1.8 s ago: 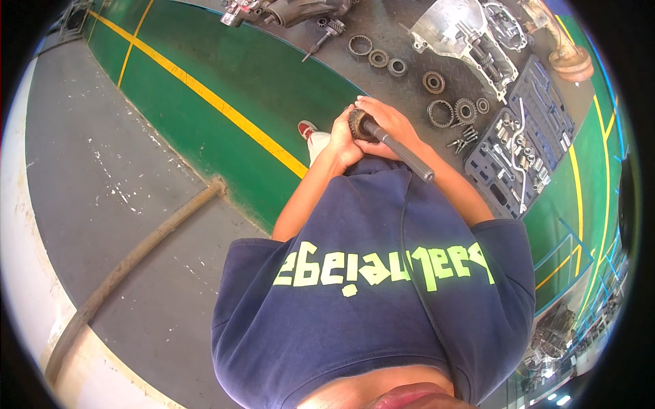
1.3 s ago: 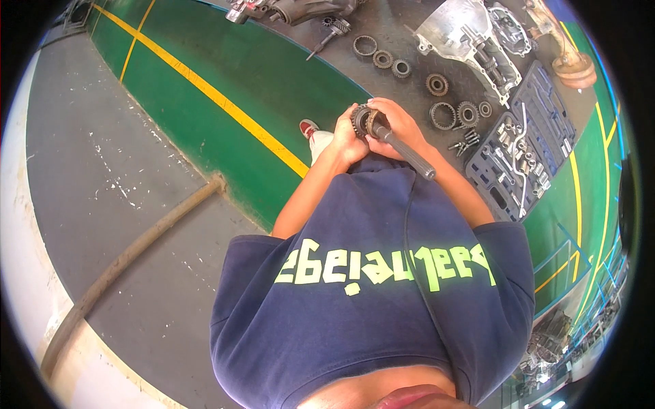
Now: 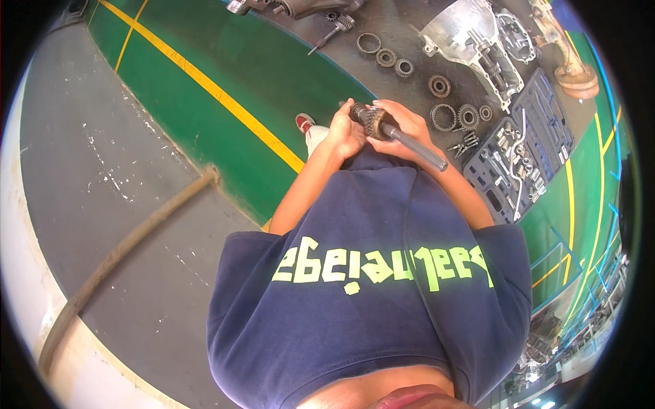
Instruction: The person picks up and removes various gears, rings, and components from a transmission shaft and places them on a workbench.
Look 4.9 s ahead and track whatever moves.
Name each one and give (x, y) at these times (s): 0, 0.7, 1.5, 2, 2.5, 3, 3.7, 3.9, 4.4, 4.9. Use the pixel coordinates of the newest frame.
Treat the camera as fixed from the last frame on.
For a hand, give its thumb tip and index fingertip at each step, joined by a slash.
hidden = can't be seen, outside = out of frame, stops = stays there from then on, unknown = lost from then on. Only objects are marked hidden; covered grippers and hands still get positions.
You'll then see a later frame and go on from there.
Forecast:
splined steel transmission shaft: (395, 133) (356, 121) (372, 131) (350, 122) (349, 121) (344, 140) (451, 136) (467, 166) (451, 199) (462, 188)
helical gear with brass ring: (378, 124) (459, 128) (416, 103) stops
small bearing sleeve: hidden hidden hidden hidden hidden hidden (380, 118) (403, 105) hidden hidden
left hand: (354, 100)/(375, 106) (326, 100)/(341, 104) (326, 94)/(349, 102) (306, 83)/(330, 93) (327, 90)/(340, 96) (360, 102)/(368, 117) (388, 108)/(382, 113) (410, 113)/(396, 99) (412, 122)/(410, 103) (415, 119)/(412, 101)
right hand: (374, 137)/(378, 103) (442, 140)/(459, 110) (403, 107)/(414, 85) (357, 138)/(354, 142) (353, 113)/(350, 127) (369, 76)/(360, 89) (485, 145)/(473, 131) (484, 167)/(482, 157) (472, 192)/(465, 192) (482, 187)/(474, 183)

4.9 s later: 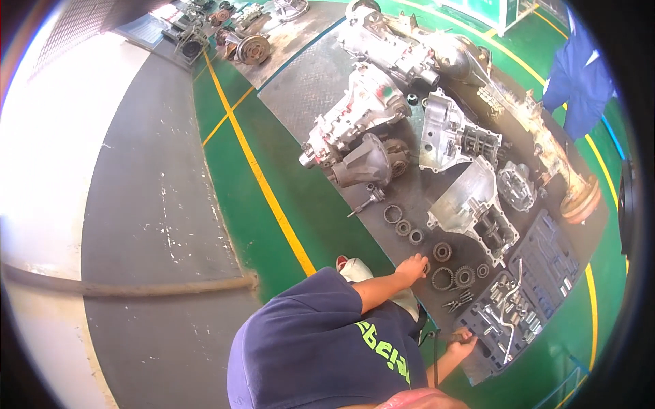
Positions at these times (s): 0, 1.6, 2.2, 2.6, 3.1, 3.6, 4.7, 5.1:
splined steel transmission shaft: (457, 337) outside (431, 297) (406, 290) (407, 302) (406, 299) (405, 288) (404, 285)
left hand: (423, 277)/(423, 262) (421, 275)/(424, 268) (420, 275)/(423, 271) (419, 276)/(422, 270) (416, 276)/(424, 268) (415, 275)/(423, 265) (410, 272)/(418, 268) (410, 270)/(419, 266)
right hand: (478, 335)/(469, 332) outside (427, 287)/(428, 290) (399, 280)/(405, 285) (402, 294)/(405, 298) (402, 290)/(406, 294) (401, 279)/(416, 276) (399, 279)/(416, 276)

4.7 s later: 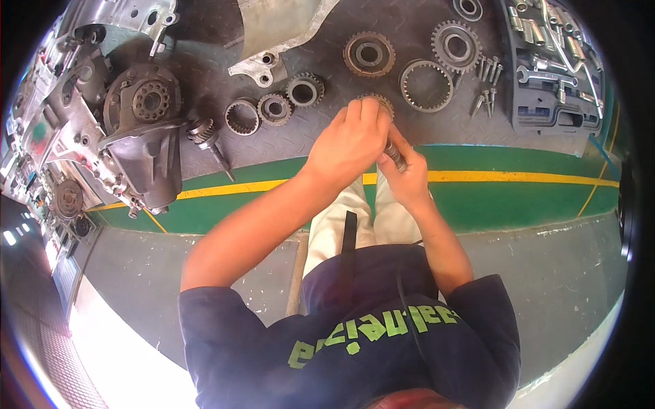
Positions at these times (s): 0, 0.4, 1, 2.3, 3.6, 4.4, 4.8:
splined steel transmission shaft: (394, 155) (389, 155) (423, 161) (364, 158) (344, 161) (342, 163) (339, 175)
steel helical gear: (305, 90) (305, 90) (305, 90) (359, 164) (342, 164) (343, 169) (334, 179)
splined synchronizer hub: (274, 108) (274, 108) (274, 108) (274, 108) (313, 150) (330, 163) (333, 175)
left hand: (371, 133)/(373, 114) (368, 132)/(370, 113) (333, 129)/(316, 100) (330, 170)/(311, 124) (314, 150)/(306, 146) (335, 178)/(332, 137) (332, 190)/(335, 144)
right hand: (373, 154)/(386, 118) (371, 158)/(385, 120) (404, 160)/(411, 133) (353, 166)/(360, 145) (324, 189)/(350, 148) (327, 194)/(348, 147) (329, 211)/(343, 145)

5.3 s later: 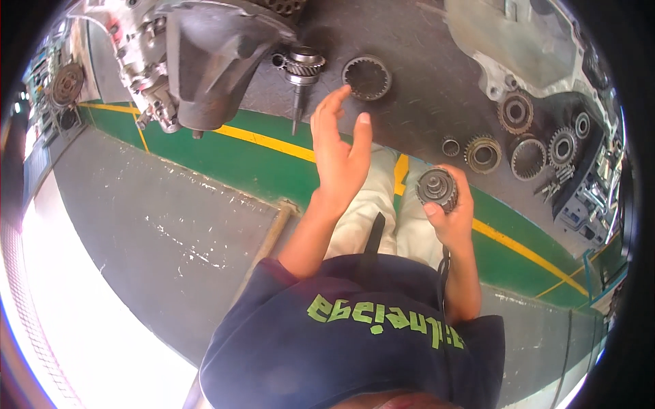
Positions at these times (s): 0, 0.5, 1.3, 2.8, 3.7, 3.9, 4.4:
splined steel transmission shaft: (435, 188) (432, 175) (423, 174) (429, 167) (423, 207) (419, 208) (416, 214)
steel helical gear: (438, 192) (437, 181) (434, 184) (434, 181) (415, 203) (410, 207) (408, 216)
splined synchronizer hub: (435, 187) (432, 174) (425, 173) (428, 166) (397, 207) (397, 221) (392, 242)
internally toothed synchronizer sleeve: (366, 79) (376, 94) (418, 163) (386, 102) stops
left hand: (371, 122)/(350, 88) (390, 107)/(373, 66) (422, 191)/(427, 134) (403, 128)/(380, 79) (415, 227)/(417, 186) (411, 241)/(418, 206) (410, 251)/(413, 234)
right hand: (419, 203)/(437, 166) (417, 190)/(436, 152) (404, 193)/(433, 151) (411, 190)/(434, 151) (393, 213)/(422, 168) (392, 210)/(417, 168) (395, 215)/(412, 187)

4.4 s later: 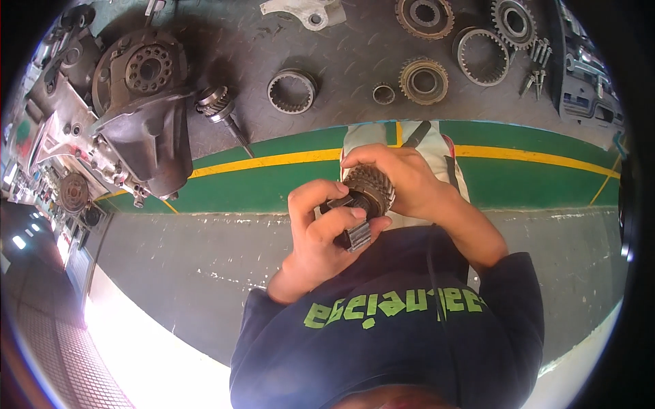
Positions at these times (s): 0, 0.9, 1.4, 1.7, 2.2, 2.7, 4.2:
splined steel transmission shaft: (377, 182) (377, 185) (379, 185) (378, 186) (378, 192) (386, 209) (336, 238)
steel helical gear: (368, 188) (365, 187) (368, 192) (367, 196) (378, 197) (391, 207) (347, 258)
splined synchronizer hub: (348, 224) (349, 206) (353, 211) (348, 218) (360, 217) (383, 239) (347, 280)
left hand: (385, 223)/(354, 211) (379, 226)/(343, 176) (377, 226)/(346, 187) (379, 228)/(342, 194) (399, 234)/(360, 178) (357, 297)/(353, 195) (362, 276)/(339, 211)
right hand: (360, 191)/(349, 160) (355, 187)/(349, 155) (357, 190)/(350, 163) (356, 197)/(345, 167) (360, 206)/(347, 169) (373, 268)/(363, 191) (333, 309)/(302, 281)

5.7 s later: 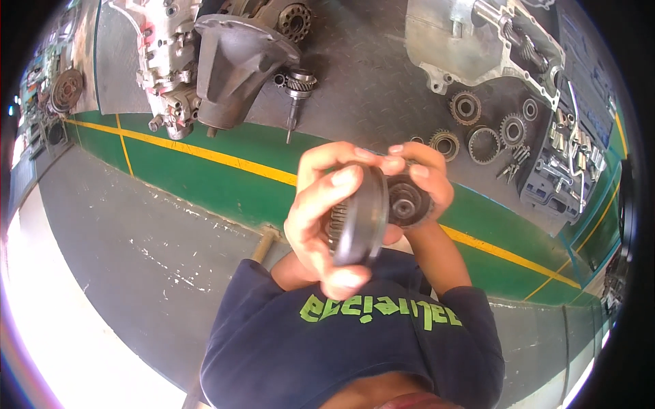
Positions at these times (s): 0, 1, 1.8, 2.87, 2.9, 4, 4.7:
splined steel transmission shaft: (404, 206) (365, 200) (378, 208) (375, 207) (373, 207) (396, 195) (407, 186)
steel helical gear: (408, 191) hidden hidden (384, 183) (383, 181) hidden hidden
splined synchronizer hub: (404, 202) (368, 197) (377, 222) (376, 207) (375, 206) (396, 190) (405, 183)
internally toothed synchronizer sleeve: (356, 215) (370, 203) (381, 226) (296, 235) (303, 218) (388, 195) (398, 186)
left hand: (357, 296)/(331, 155) (400, 240)/(359, 149) (408, 254)/(389, 187) (359, 280)/(196, 175) (361, 272)/(207, 171) (395, 225)/(362, 203) (412, 218)/(381, 200)
right hand: (370, 230)/(412, 172) (350, 193)/(379, 163) (359, 208)/(382, 185) (343, 220)/(392, 172) (343, 217)/(389, 170) (370, 181)/(411, 152) (387, 168)/(420, 146)

